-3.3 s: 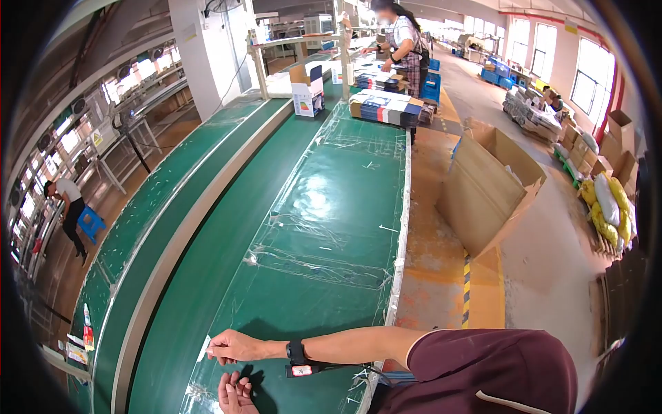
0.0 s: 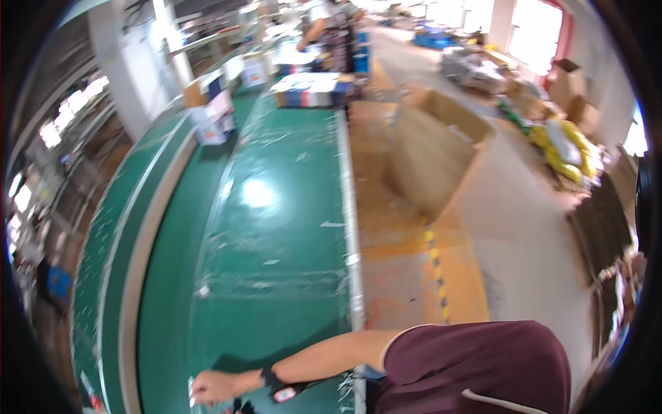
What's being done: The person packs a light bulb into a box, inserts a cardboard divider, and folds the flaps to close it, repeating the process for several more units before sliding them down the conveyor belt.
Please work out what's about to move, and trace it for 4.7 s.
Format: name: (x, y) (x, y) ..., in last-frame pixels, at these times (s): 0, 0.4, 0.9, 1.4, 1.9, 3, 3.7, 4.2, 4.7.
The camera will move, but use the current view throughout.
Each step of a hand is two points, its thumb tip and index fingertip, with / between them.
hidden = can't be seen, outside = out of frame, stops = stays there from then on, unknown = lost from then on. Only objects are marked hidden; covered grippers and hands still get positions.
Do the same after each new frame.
blue and white light bulb box: (212, 115) (212, 115) (212, 115) (160, 153) (122, 398) outside outside outside outside
left hand: outside/(223, 413) (257, 413)/(237, 402) (312, 398)/(244, 382) (310, 397)/(244, 381) (279, 394)/(220, 404) outside unknown
right hand: (192, 399)/(198, 401) (171, 291)/(179, 297) (194, 145)/(193, 135) (196, 129)/(197, 123) (160, 311)/(158, 313) unknown

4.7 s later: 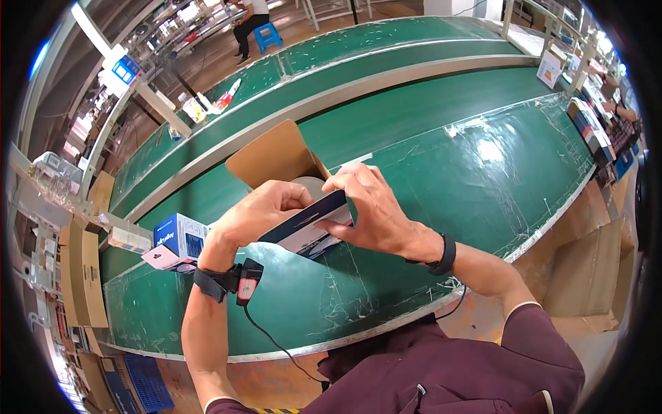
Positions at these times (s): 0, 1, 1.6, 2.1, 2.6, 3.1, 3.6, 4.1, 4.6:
blue and white light bulb box: (305, 209) (318, 216) (298, 212) (308, 216) (302, 220) (304, 219) (303, 225) (311, 218) (311, 222)
left hand: (315, 215)/(312, 219) (315, 250)/(279, 186) (305, 249)/(294, 242) (319, 262)/(311, 243) (319, 263)/(305, 210) (314, 258)/(291, 228) (310, 265)/(294, 242) (290, 236)/(258, 216) (279, 204)/(250, 182)
right hand: (328, 223)/(328, 185) (313, 215)/(304, 161) (333, 232)/(330, 226) (318, 204)/(312, 171) (300, 150)/(281, 172) (326, 235)/(302, 225) (348, 271)/(314, 240) (314, 211)/(308, 171) (316, 211)/(312, 172)

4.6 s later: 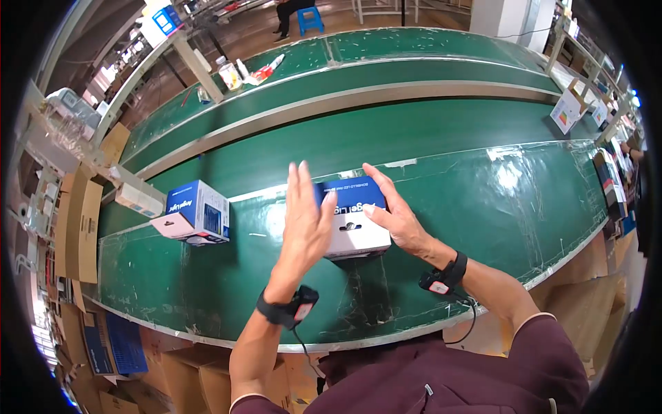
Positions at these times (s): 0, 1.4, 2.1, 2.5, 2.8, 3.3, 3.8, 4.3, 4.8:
blue and white light bulb box: (352, 217) (234, 201) stops
blue and white light bulb box: (568, 110) (568, 110) (568, 110) (568, 110) (552, 109) (508, 114) (409, 176) (457, 168) (441, 207)
left hand: (328, 194)/(300, 163) (158, 244)/(147, 246) (415, 276)/(405, 222) (414, 285)/(409, 220) (418, 281)/(410, 217) (422, 281)/(403, 217) (408, 222)/(353, 177) (426, 202)/(420, 165) (453, 194)/(446, 204)
right hand: (369, 209)/(368, 167) (260, 178)/(260, 161) (376, 204)/(368, 197) (529, 102)/(534, 93) (560, 105)/(562, 101) (531, 109)/(529, 106) (458, 184)/(454, 175) (490, 179)/(500, 134) (445, 212)/(464, 176)

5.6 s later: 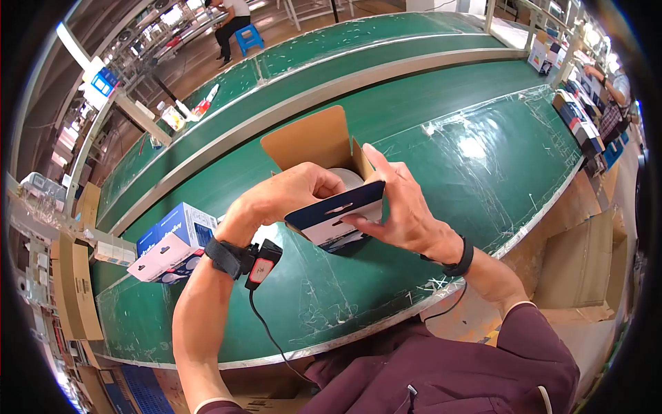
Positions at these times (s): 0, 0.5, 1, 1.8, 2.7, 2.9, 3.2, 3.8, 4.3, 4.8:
blue and white light bulb box: (336, 202) (332, 201) (329, 206) (314, 215) (336, 219) (337, 216) (335, 220) (338, 216) (344, 218) (228, 212)
left hand: (349, 211)/(343, 213) (209, 148)/(200, 134) (342, 226)/(334, 209) (327, 254)/(307, 253) (349, 258)/(339, 218) (347, 256)/(340, 225) (343, 261)/(331, 230) (322, 234)/(286, 208) (321, 208)/(298, 182) (136, 290)/(137, 284)
right hand: (354, 219)/(368, 146) (362, 193)/(365, 142) (360, 226)/(356, 186) (371, 224)/(355, 201) (347, 223)/(321, 205) (362, 239)/(342, 224) (366, 252)/(349, 248) (353, 208)/(357, 171) (352, 207)/(358, 169) (219, 193)/(228, 166)

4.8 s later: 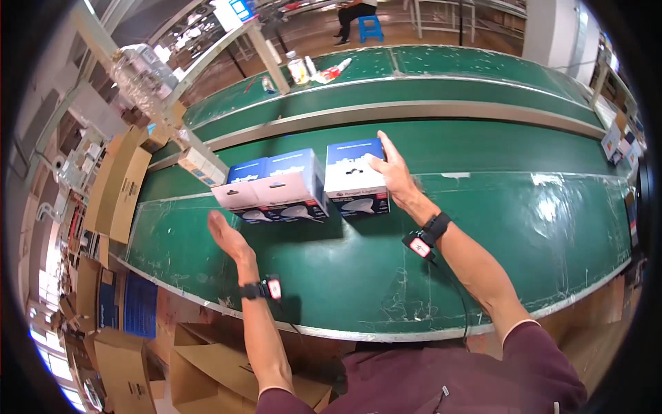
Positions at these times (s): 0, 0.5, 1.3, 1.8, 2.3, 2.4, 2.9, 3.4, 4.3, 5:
blue and white light bulb box: (295, 186) (284, 201) (196, 226) (183, 218) (189, 219) (189, 219) (189, 219) hidden hidden hidden
blue and white light bulb box: (357, 177) (338, 197) (231, 227) (213, 217) (218, 216) (218, 216) (218, 216) hidden hidden hidden
blue and white light bulb box: (244, 193) (236, 205) (171, 228) (161, 221) (164, 222) (164, 222) (164, 222) hidden hidden hidden
blue and white light bulb box: (615, 142) (615, 142) (615, 142) (615, 142) (615, 142) (615, 142) (615, 142) (615, 142) (615, 142) (599, 125)
left hand: (214, 212)/(214, 207) (205, 216)/(220, 204) (155, 241)/(167, 234) (169, 241)/(173, 237) (198, 244)/(200, 242) (225, 253)/(223, 251) (436, 210)/(440, 213) (412, 201)/(419, 195) (463, 296)/(474, 236) (470, 296)/(474, 234)
right hand: (367, 155)/(375, 135) (350, 182)/(359, 160) (223, 216)/(259, 204) (200, 204)/(237, 198) (381, 197)/(380, 193) (412, 197)/(410, 194) (452, 179)/(439, 177) (449, 183)/(435, 181) (565, 146)/(566, 146) (592, 131)/(593, 127)

